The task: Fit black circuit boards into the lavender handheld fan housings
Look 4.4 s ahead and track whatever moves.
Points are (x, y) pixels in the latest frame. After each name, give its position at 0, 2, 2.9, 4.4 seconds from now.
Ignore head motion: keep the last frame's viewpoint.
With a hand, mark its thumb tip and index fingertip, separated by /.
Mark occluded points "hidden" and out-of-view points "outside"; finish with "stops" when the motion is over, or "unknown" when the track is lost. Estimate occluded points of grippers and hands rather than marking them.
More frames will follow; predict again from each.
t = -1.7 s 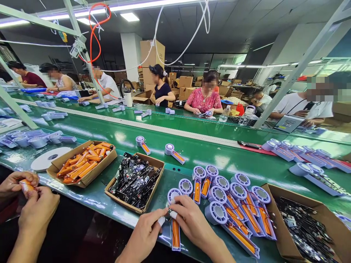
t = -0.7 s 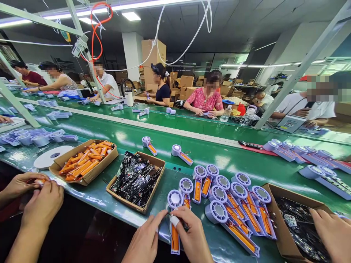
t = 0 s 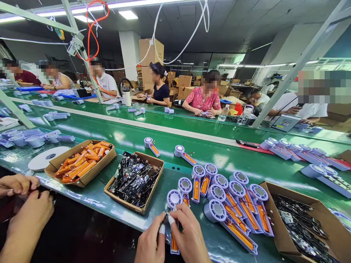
black circuit board: (164, 221) (175, 229) (195, 240) (185, 225)
right hand: (175, 217)/(168, 219) (177, 218)/(171, 211) (182, 218)/(183, 211) (184, 230)/(182, 211)

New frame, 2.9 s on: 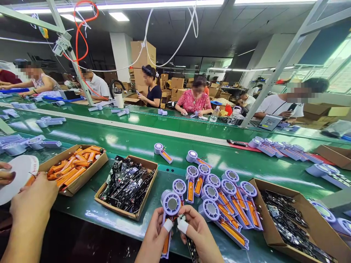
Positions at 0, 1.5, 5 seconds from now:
black circuit board: (190, 243) (180, 229) hidden
lavender handheld fan housing: (180, 197) (180, 197) (178, 221)
left hand: (171, 218)/(171, 209) (164, 212)/(165, 205) unknown
right hand: (177, 221)/(178, 214) (180, 233)/(177, 214) (186, 213)/(181, 213)

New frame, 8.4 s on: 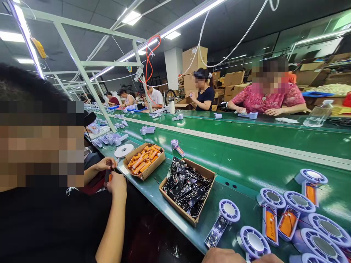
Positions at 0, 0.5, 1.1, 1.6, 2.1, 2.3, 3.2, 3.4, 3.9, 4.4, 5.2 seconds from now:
lavender handheld fan housing: hidden outside outside outside (260, 262) (258, 262) (256, 262) (257, 262) (256, 260) (252, 257) (249, 255)
black circuit board: hidden (237, 255) (239, 257) (239, 256) (241, 260) (236, 261) (235, 255) (239, 253) (234, 251) (239, 258) (229, 252)
left hand: (195, 215)/(194, 205) (242, 256)/(242, 250) (242, 260)/(245, 254) (242, 257)/(245, 249) outside/(248, 252) (246, 261)/(251, 255) (232, 258)/(241, 241) (231, 257)/(248, 243) (234, 252)/(236, 236) (237, 259)/(248, 251) (234, 250)/(247, 248)

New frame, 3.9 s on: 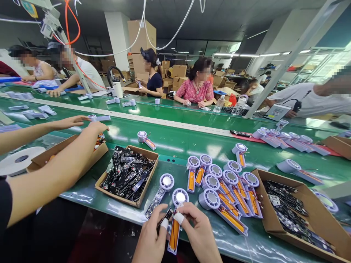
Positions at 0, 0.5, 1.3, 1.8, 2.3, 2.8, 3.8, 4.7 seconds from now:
black circuit board: (165, 220) (167, 224) (160, 224) (159, 221) (162, 218) (167, 228) (203, 240) (184, 242)
left hand: (164, 221)/(167, 206) (165, 226)/(173, 214) (164, 219)/(173, 212) (167, 219)/(173, 215) (166, 217)/(172, 215) (163, 219)/(172, 212) (188, 222)/(188, 213) (176, 211)/(175, 200)
right hand: (177, 213)/(175, 217) (184, 214)/(174, 213) (177, 212)/(173, 217) (177, 214)/(169, 211) (174, 215)/(170, 218) (178, 216)/(175, 210) (200, 217)/(196, 213) (182, 253)/(180, 251)

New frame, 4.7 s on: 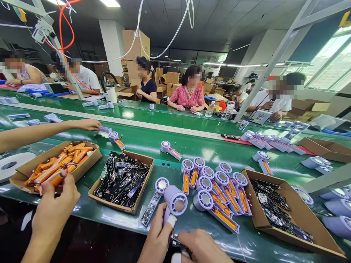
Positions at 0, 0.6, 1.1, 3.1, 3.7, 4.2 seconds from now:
lavender handheld fan housing: (172, 219) (177, 220) (176, 217) (180, 207) (178, 204) (177, 202)
black circuit board: (181, 245) (188, 239) (186, 230) (181, 216) (180, 212) (179, 210)
left hand: (172, 214)/(171, 204) (178, 216)/(177, 205) (172, 213)/(173, 203) (150, 220)/(154, 203) (155, 224)/(156, 207) (154, 223)/(156, 206)
right hand: (179, 257)/(177, 255) (187, 220)/(182, 235) (185, 234)/(182, 215) (185, 230)/(185, 209) (189, 230)/(182, 206) (187, 229)/(180, 209)

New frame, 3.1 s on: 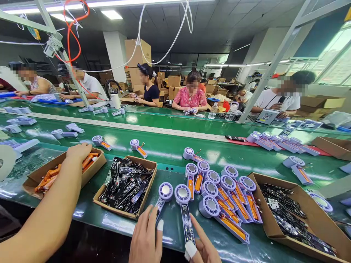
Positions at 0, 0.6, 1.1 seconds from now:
black circuit board: (158, 210) (159, 217) (159, 214)
black circuit board: (187, 224) (185, 219) (184, 217)

